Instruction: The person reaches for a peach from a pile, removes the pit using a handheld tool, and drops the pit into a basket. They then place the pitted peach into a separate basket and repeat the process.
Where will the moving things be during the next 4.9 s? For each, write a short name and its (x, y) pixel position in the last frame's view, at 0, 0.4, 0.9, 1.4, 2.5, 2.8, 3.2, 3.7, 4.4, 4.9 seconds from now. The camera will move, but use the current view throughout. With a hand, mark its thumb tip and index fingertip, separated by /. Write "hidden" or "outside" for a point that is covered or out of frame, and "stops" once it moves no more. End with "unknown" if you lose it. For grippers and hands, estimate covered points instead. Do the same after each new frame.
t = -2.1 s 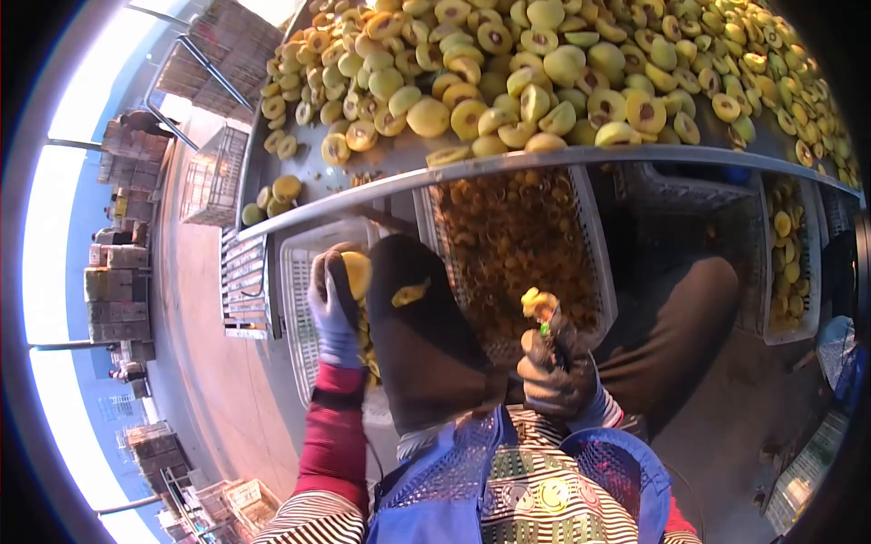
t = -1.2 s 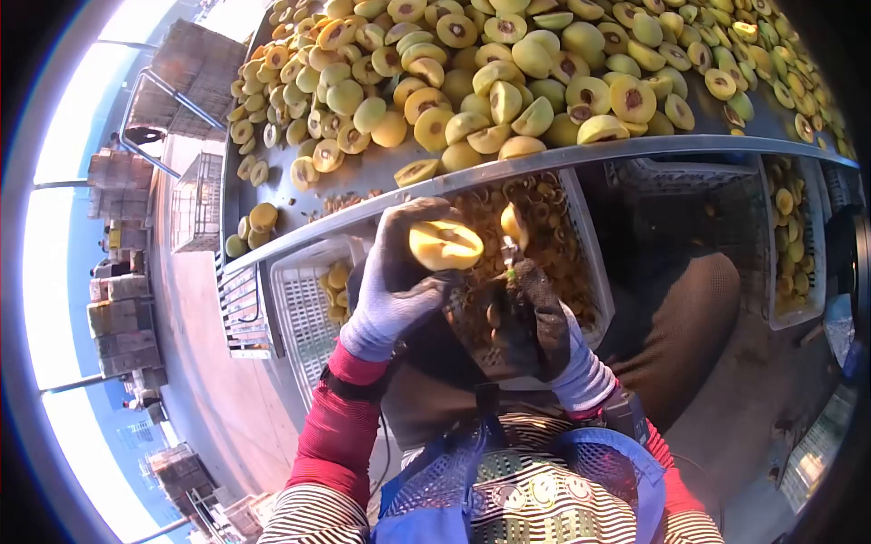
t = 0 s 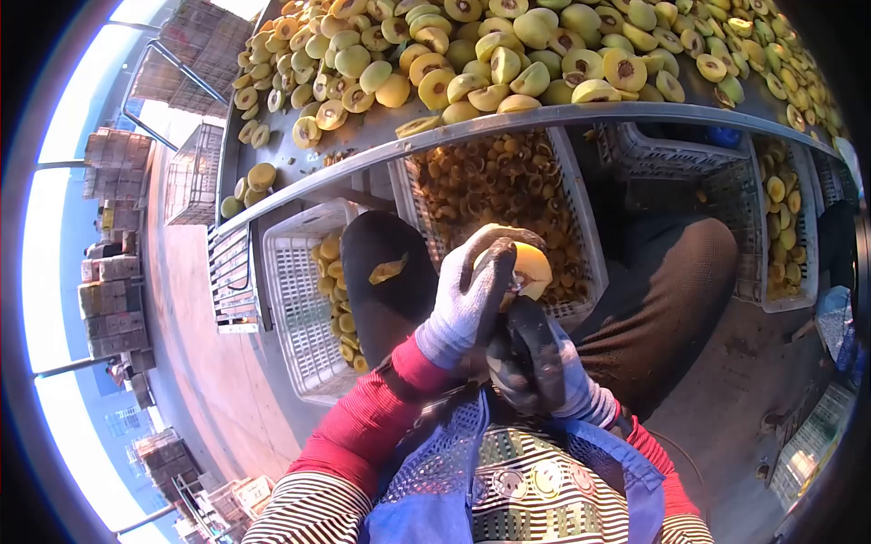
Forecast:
pitting tool with metal loop and green collar: (514, 296) (527, 289) (497, 268) (500, 199) hidden hidden (512, 298) (514, 270) (567, 227) (593, 226)
yellow-green peach half: (524, 269) (451, 265) hidden hidden hidden hidden hidden hidden hidden hidden
yellow peach half: (393, 90) (393, 90) (421, 131) (461, 197) (514, 241) (510, 252) hidden hidden hidden hidden
yellow peach half: hidden hidden hidden hidden hidden hidden hidden hidden (459, 97) (533, 239)
peach pit with yellow flesh: (500, 254) (523, 265) hidden hidden hidden hidden hidden hidden hidden hidden
left hand: (504, 242)/(522, 237) (412, 251)/(435, 241) (401, 86)/(366, 58) (455, 171)/(464, 172) (503, 237)/(513, 226) (490, 232)/(521, 244) (320, 220)/(293, 214) (514, 101)/(515, 59) (459, 128)/(453, 90) (505, 291)/(489, 200)
right hand: (514, 317)/(496, 335) (541, 277)/(538, 321) (513, 260)/(491, 298) (496, 218)/(484, 217) (510, 273)/(500, 309) (502, 277)/(488, 308) (504, 270)/(486, 296) (506, 257)/(486, 276) (569, 232)/(541, 256) (558, 250)/(549, 238)

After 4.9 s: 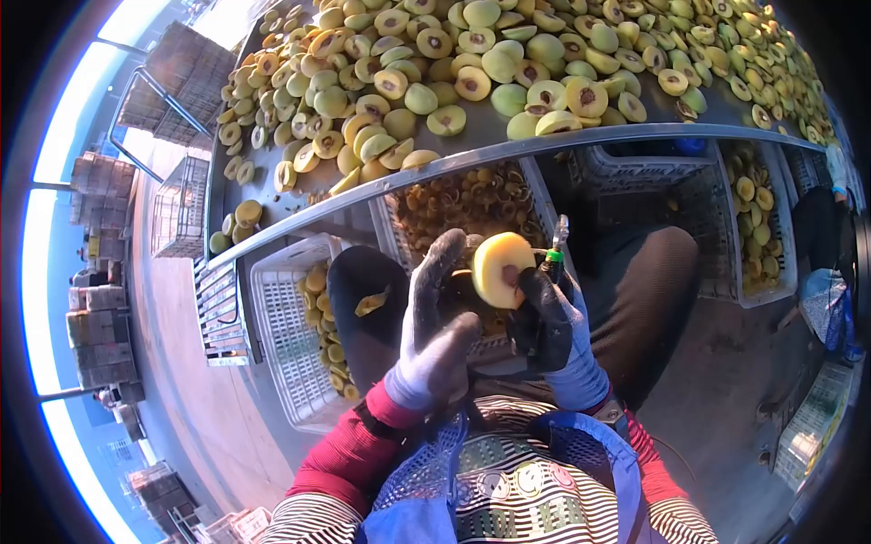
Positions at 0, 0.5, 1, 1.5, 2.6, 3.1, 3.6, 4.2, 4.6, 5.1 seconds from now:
pitting tool with metal loop and green collar: (555, 253) (520, 297) (510, 292) (508, 319) (498, 350) (496, 350) (494, 349) (503, 358) (494, 331) (502, 296)
yellow peach half: (501, 269) (485, 289) (484, 335) (496, 304) (494, 311) (505, 317) (501, 320) (488, 325) (290, 299) hidden
orange peach half: (421, 160) (421, 160) (421, 160) (421, 160) (421, 160) (421, 160) (421, 160) (421, 160) (421, 160) (445, 154)
left hand: (479, 317)/(460, 239) (458, 295)/(474, 260) (488, 299)/(489, 293) (471, 280)/(487, 273) (508, 309)/(512, 289) (500, 302)/(511, 301) (509, 325)/(508, 302) (477, 309)/(507, 308) (285, 299)/(277, 289) (450, 158)/(443, 137)
right hand: (524, 278)/(516, 266) (493, 332)/(504, 302) (505, 314)/(512, 288) (497, 354)/(506, 324) (516, 325)/(509, 372) (505, 332)/(498, 376) (508, 331)/(504, 379) (523, 332)/(526, 388) (507, 317)/(496, 356) (515, 292)/(492, 324)

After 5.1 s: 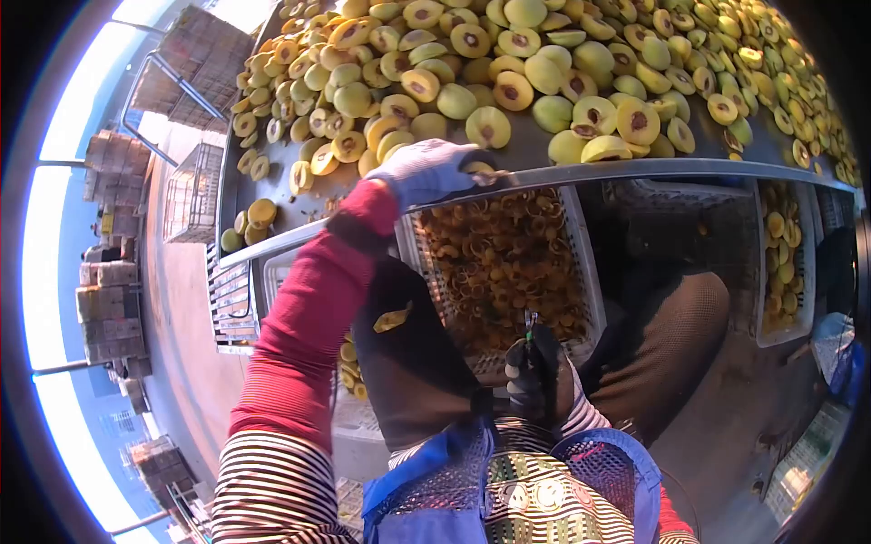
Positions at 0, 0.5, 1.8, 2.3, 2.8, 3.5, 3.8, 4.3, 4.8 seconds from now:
pitting tool with metal loop and green collar: (529, 336) (533, 320) (540, 408) (513, 395) (520, 374) (539, 306) (530, 325) (554, 345) (541, 357)
orange peach half: (479, 171) (527, 287) (549, 364) (523, 356) (322, 307) hidden hidden hidden hidden
yellow-green peach half: hidden (402, 168) (402, 168) (402, 168) (402, 168) (451, 223) (519, 303) (506, 331) (534, 349)
left hand: (485, 179)/(478, 152) (508, 260)/(526, 272) (549, 347)/(561, 346) (519, 344)/(532, 343) (319, 308)/(323, 294) (442, 193)/(451, 182) (502, 271)/(528, 264) (506, 302)/(520, 297) (516, 333)/(529, 308)
right hand: (543, 331)/(516, 365) (521, 349)/(530, 323) (557, 392)/(542, 441) (539, 375)/(538, 426) (534, 362)/(524, 402) (539, 316)/(518, 338) (521, 346)/(521, 323) (536, 365)/(543, 352) (525, 393)/(535, 367)

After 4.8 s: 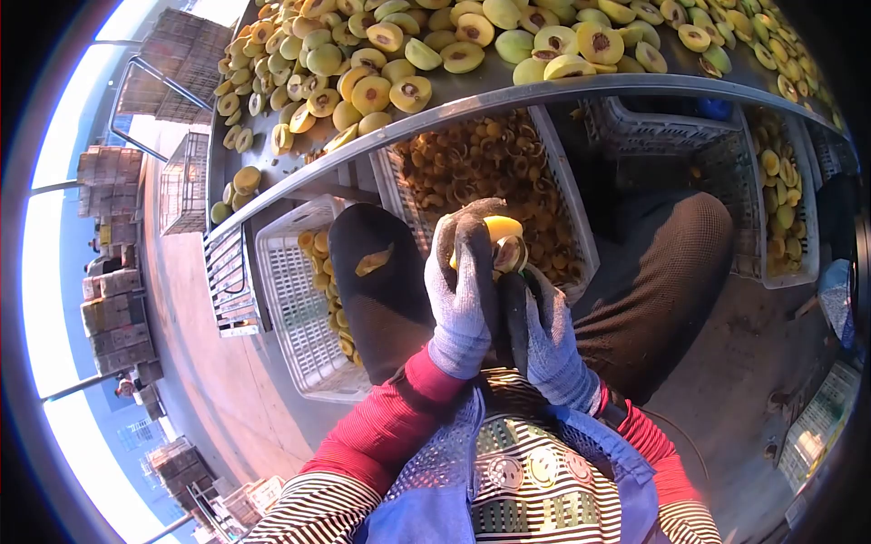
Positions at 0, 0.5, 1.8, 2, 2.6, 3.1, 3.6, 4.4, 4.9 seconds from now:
pitting tool with metal loop and green collar: (517, 268) (525, 272) (502, 254) (501, 252) (510, 226) (508, 260) (514, 267) (514, 287) (513, 299)
yellow-green peach half: (499, 243) (521, 256) hidden hidden hidden hidden hidden hidden hidden
yellow peach half: (376, 124) (376, 124) hidden hidden (477, 185) (493, 230) (512, 254) (514, 270) (515, 264)
left hand: (474, 223)/(492, 205) (517, 230)/(530, 222) (404, 112)/(383, 94) (389, 128)/(371, 96) (445, 183)/(467, 138) (466, 206)/(490, 195) (516, 220)/(527, 218) (513, 242)/(523, 235) (506, 232)/(528, 245)
right hand: (505, 311)/(510, 277) (520, 307)/(511, 292) (518, 246)/(497, 288) (518, 243)/(496, 284) (507, 247)/(501, 247) (495, 304)/(498, 266) (504, 313)/(502, 299) (511, 318)/(495, 335) (532, 281)/(529, 337)

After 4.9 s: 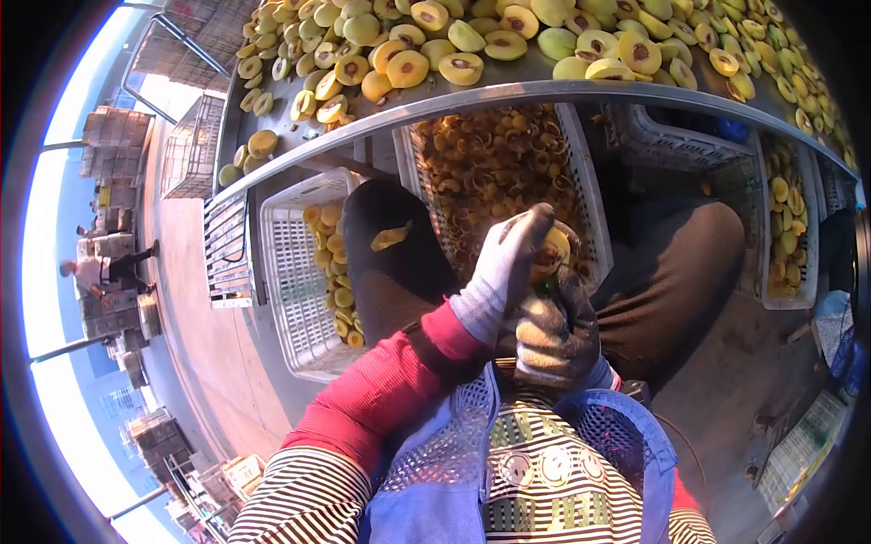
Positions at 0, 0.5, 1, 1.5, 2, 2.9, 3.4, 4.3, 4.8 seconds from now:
pitting tool with metal loop and green collar: (547, 283) (542, 274) (531, 252) (502, 183) (521, 237) (531, 283) (522, 260) (486, 187) (534, 209)
yellow peach half: (550, 249) (462, 234) hidden hidden hidden hidden hidden hidden hidden
golden peach half: (331, 110) (331, 110) (326, 106) (452, 145) (509, 204) (540, 240) hidden hidden hidden
yellow peach half: (303, 106) (303, 106) (303, 106) (303, 106) (303, 106) (303, 106) (303, 106) (455, 175) (506, 202)
peach pit with yellow flesh: hidden hidden hidden hidden hidden hidden hidden (447, 170) (469, 195)
left hand: (545, 215)/(561, 233) (415, 197)/(464, 207) (324, 115)/(305, 117) (458, 130)/(459, 122) (498, 177)/(516, 177) (540, 227)/(550, 226) (304, 204)/(294, 206) (437, 147)/(445, 134) (488, 180)/(499, 173)
right hand: (566, 267)/(561, 321) (560, 263)/(556, 312) (545, 240)/(535, 281) (510, 190)/(501, 211) (514, 252)/(515, 245) (549, 261)/(559, 319) (536, 246)/(524, 293) (474, 197)/(477, 194) (509, 231)/(529, 192)

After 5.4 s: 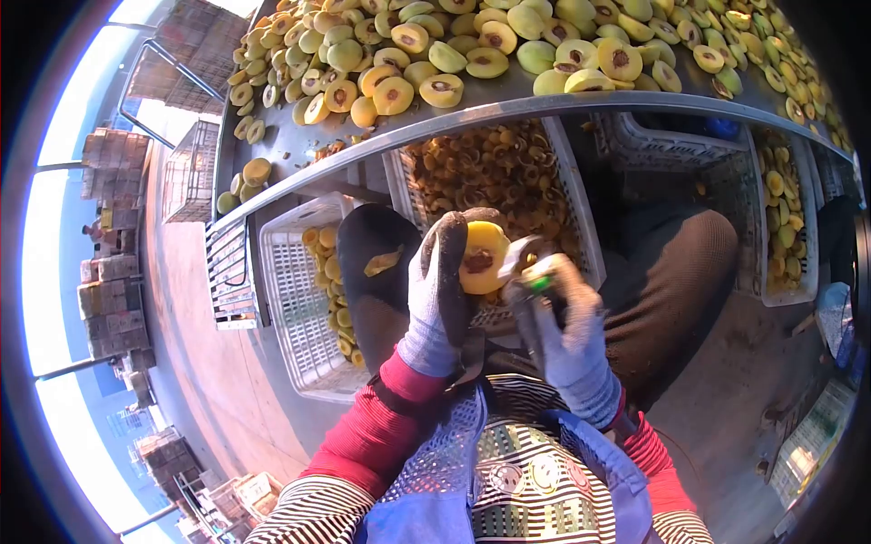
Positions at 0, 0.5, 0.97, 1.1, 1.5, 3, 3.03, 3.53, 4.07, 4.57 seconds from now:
pitting tool with metal loop and green collar: (538, 280) (516, 286) (523, 287) (524, 285) (529, 291) hidden hidden (531, 310) (528, 291) (517, 262)
yellow peach half: (482, 257) (505, 263) (513, 265) (518, 263) (524, 272) (532, 275) (533, 276) (542, 271) (358, 257) hidden
peach pit with yellow flesh: (478, 260) (505, 275) (516, 276) (521, 274) hidden hidden hidden hidden (501, 275) hidden
left hand: (454, 220)/(491, 217) (488, 234)/(507, 229) (489, 245)/(502, 232) (499, 241)/(510, 231) (528, 240)/(529, 244) (537, 259)/(537, 247) (538, 259)/(538, 249) (535, 243)/(553, 250) (324, 246)/(340, 233) (383, 117)/(358, 95)
right hand: (515, 293)/(528, 281) (504, 320)/(506, 292) (510, 330)/(525, 293) (518, 322)/(531, 285) (518, 326)/(516, 306) (524, 324)/(522, 303) (524, 323)/(520, 306) (544, 282)/(548, 332) (543, 283)/(534, 323) (509, 274)/(494, 277)

